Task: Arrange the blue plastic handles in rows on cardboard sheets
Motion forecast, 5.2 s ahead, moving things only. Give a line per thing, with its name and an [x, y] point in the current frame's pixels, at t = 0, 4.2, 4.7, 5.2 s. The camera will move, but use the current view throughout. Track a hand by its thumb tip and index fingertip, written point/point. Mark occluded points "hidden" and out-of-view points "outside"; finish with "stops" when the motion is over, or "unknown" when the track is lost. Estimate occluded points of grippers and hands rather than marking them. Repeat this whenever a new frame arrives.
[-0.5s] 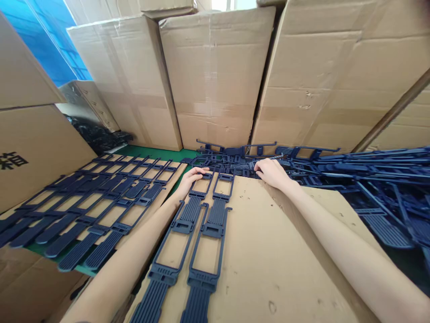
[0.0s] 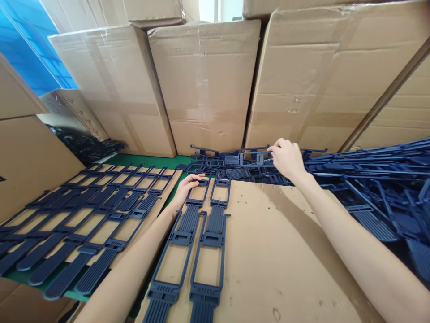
blue plastic handle: [254, 159] [264, 220] stops

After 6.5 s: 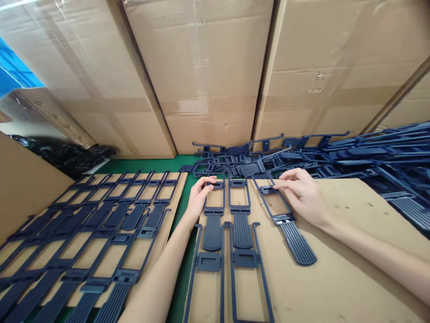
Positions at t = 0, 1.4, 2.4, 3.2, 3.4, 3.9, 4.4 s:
blue plastic handle: [282, 214] [270, 206] stops
blue plastic handle: hidden hidden [356, 141] [341, 159] [340, 160] [334, 161] [336, 161]
right hand: [285, 187]/[275, 189] [303, 168]/[297, 169] [381, 114]/[388, 126] [359, 132]/[357, 136] [359, 135]/[366, 147] [341, 147]/[341, 136] [351, 137]/[345, 129]

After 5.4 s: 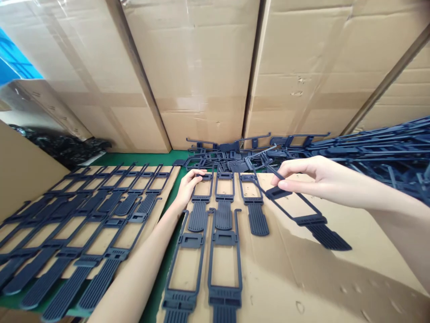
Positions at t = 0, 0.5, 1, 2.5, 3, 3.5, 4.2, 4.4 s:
blue plastic handle: [304, 214] [305, 235] [282, 262] [279, 282] [268, 277] [265, 273] stops
right hand: [277, 187]/[277, 189] [265, 194]/[265, 191] [257, 206]/[260, 202] [274, 252]/[279, 240] [263, 246]/[272, 238] [290, 170]/[283, 170] [289, 170]/[281, 176] [292, 169]/[281, 173]

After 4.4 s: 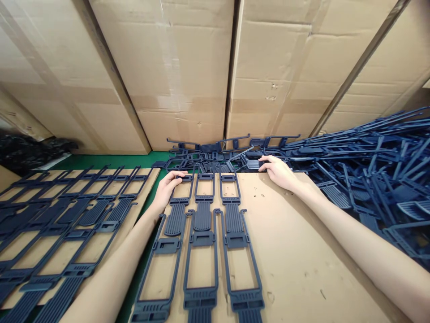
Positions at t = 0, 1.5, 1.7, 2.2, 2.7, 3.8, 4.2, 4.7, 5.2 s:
blue plastic handle: [255, 162] [285, 217] [284, 218] [259, 196] [257, 197] [256, 199] stops
right hand: [269, 169]/[259, 173] [283, 191]/[282, 189] [282, 195]/[279, 192] [255, 177]/[250, 177] [250, 178]/[243, 177] [252, 181]/[243, 178] [243, 180]/[237, 178] [196, 172]/[194, 165] [225, 156]/[221, 153]

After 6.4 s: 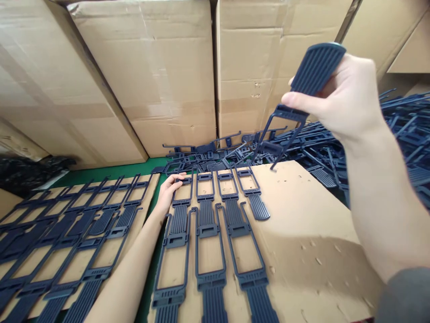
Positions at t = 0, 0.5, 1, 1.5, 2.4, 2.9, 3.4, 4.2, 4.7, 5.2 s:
blue plastic handle: [289, 118] [340, 185] [327, 220] [293, 243] [278, 250] stops
blue plastic handle: hidden hidden hidden hidden hidden hidden hidden [240, 139] [285, 177] [302, 190]
right hand: [282, 104]/[294, 85] [361, 177]/[371, 169] [359, 253]/[368, 238] [335, 288]/[311, 280] [298, 244]/[281, 240] [261, 200]/[253, 187] [253, 167]/[248, 165] [241, 134]/[238, 138] [291, 165]/[288, 171] [307, 176]/[299, 183]

